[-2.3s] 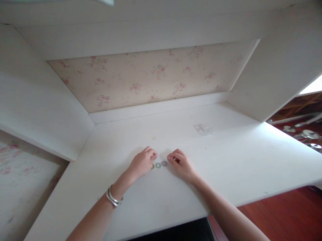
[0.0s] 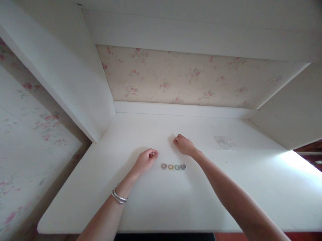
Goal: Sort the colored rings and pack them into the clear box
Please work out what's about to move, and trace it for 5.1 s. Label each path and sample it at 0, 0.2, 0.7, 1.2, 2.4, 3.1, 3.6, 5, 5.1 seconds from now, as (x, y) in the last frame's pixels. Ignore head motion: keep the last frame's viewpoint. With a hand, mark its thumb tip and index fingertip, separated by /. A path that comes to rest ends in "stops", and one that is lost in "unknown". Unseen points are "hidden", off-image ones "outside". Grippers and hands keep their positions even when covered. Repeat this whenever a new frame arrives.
clear compartment box: (224, 143) (224, 143) (224, 143) (224, 143) (159, 152) (158, 153) (158, 149) (170, 151) (170, 151)
clear box lid: (224, 141) (224, 141) (224, 141) (224, 141) (161, 151) (181, 147) (197, 152) stops
yellow ring: (174, 141) (173, 150) (170, 167) stops
left hand: (157, 154)/(159, 155) (158, 154)/(159, 155) (158, 154)/(159, 155) (158, 155)/(159, 156) (165, 162)/(156, 142) (165, 160)/(156, 143) (165, 156)/(158, 141) (165, 166)/(166, 167) (166, 169)/(168, 168)
right hand: (175, 141)/(174, 144) (175, 149)/(173, 152) (174, 168)/(171, 170) (203, 145)/(202, 144) (164, 155)/(164, 145) (190, 141)/(183, 144) (207, 149)/(203, 153) (199, 152)/(196, 154) (198, 152)/(195, 154)

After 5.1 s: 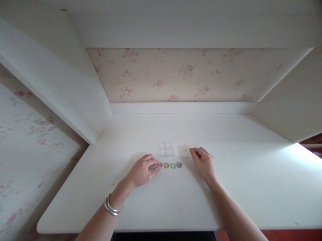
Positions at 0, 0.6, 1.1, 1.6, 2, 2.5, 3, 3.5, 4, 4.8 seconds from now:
pink ring: (160, 165) (160, 165) (160, 165) (160, 165) (160, 165) (160, 165) (163, 162) (165, 159) (163, 155) (163, 155)
left hand: (159, 168)/(162, 167) (159, 168)/(162, 167) (160, 167)/(162, 168) (161, 164)/(163, 165) (166, 152)/(168, 153) (155, 157)/(157, 158) (153, 158)/(156, 160) (155, 163)/(158, 164) (159, 168)/(161, 170) (162, 157)/(160, 159)
right hand: (192, 149)/(190, 152) (189, 151)/(187, 153) (188, 151)/(186, 154) (190, 151)/(187, 154) (191, 151)/(187, 154) (179, 160)/(177, 161) (161, 167)/(159, 167) (165, 160)/(164, 161) (171, 150)/(169, 151) (176, 160)/(172, 161)

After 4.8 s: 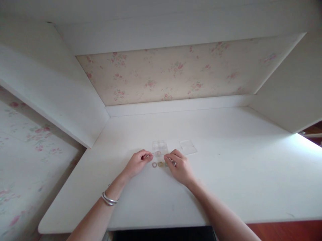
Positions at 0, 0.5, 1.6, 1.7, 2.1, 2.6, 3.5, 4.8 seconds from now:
pink ring: (154, 165) (154, 165) (156, 165) (155, 165) (155, 166) (156, 153) hidden hidden
left hand: (154, 156)/(153, 158) (154, 151)/(155, 151) (152, 167)/(155, 168) (153, 167)/(155, 169) (152, 164)/(154, 168) (156, 151)/(156, 154) (153, 156)/(154, 158) (158, 161)/(161, 161)
right hand: (167, 158)/(164, 159) (163, 164)/(160, 164) (158, 152)/(156, 151) (159, 151)/(157, 151) (163, 153)/(161, 153) (156, 168)/(155, 169) (160, 157)/(158, 157) (170, 151)/(167, 152)

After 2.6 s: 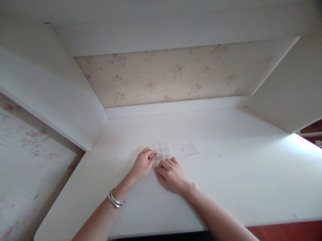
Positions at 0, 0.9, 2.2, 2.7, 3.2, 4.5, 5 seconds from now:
yellow ring: (162, 167) (162, 167) (162, 167) (162, 167) (161, 168) (165, 154) (165, 154)
left hand: (158, 154)/(158, 157) (155, 159)/(156, 161) (160, 165)/(163, 164) (165, 152)/(167, 152) (157, 162)/(161, 162) (160, 163)/(163, 164) (165, 151)/(165, 155)
right hand: (158, 172)/(157, 173) (162, 160)/(160, 160) (172, 154)/(169, 155) (164, 171)/(164, 171) (165, 169)/(162, 171) (172, 152)/(169, 152) (164, 170)/(164, 171)

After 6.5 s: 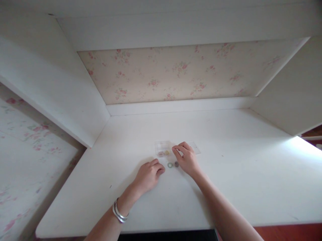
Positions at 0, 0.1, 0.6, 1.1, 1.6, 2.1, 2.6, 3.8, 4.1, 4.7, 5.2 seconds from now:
yellow ring: (164, 168) (165, 168) (169, 153) hidden hidden hidden hidden hidden hidden hidden hidden
green ring: (170, 165) (170, 165) (170, 165) (169, 163) (167, 161) (165, 144) hidden hidden hidden (166, 147) (166, 147)
green ring: hidden hidden hidden hidden hidden (166, 168) (167, 168) (168, 147) hidden hidden hidden
purple ring: (177, 164) (177, 164) (177, 164) (177, 164) (177, 164) (177, 164) (177, 164) (177, 164) (176, 164) (176, 164) (162, 145)
left hand: (163, 169)/(165, 173) (163, 169)/(164, 173) (168, 155)/(169, 157) (161, 150)/(162, 151) (158, 157)/(160, 158) (159, 162)/(161, 164) (166, 170)/(168, 169) (168, 148)/(168, 150) (168, 143)/(169, 145) (160, 159)/(161, 161) (161, 165)/(164, 167)
right hand: (175, 149)/(172, 149) (175, 150)/(172, 150) (175, 158)/(172, 160) (173, 167)/(173, 170) (168, 161)/(167, 163) (165, 142)/(164, 144) (171, 148)/(170, 149) (182, 154)/(178, 155) (181, 164)/(177, 165) (177, 165)/(175, 169) (162, 145)/(159, 147)

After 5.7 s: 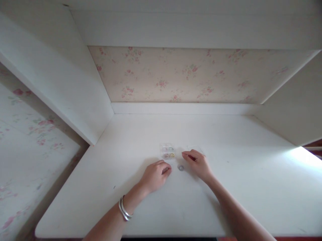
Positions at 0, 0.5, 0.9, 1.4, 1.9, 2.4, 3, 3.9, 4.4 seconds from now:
left hand: (170, 170)/(172, 171) (181, 170)/(183, 168) (181, 169)/(183, 169) (167, 148)/(167, 148) (165, 159)/(168, 157) (167, 162)/(170, 155) (165, 164)/(169, 159) (182, 171)/(182, 173) (180, 170)/(181, 171)
right hand: (184, 154)/(181, 155) (187, 157)/(184, 158) (188, 158)/(184, 159) (186, 173)/(184, 173) (187, 170)/(184, 173) (185, 161)/(184, 165) (170, 148)/(168, 150) (190, 158)/(186, 160) (188, 160)/(185, 162)

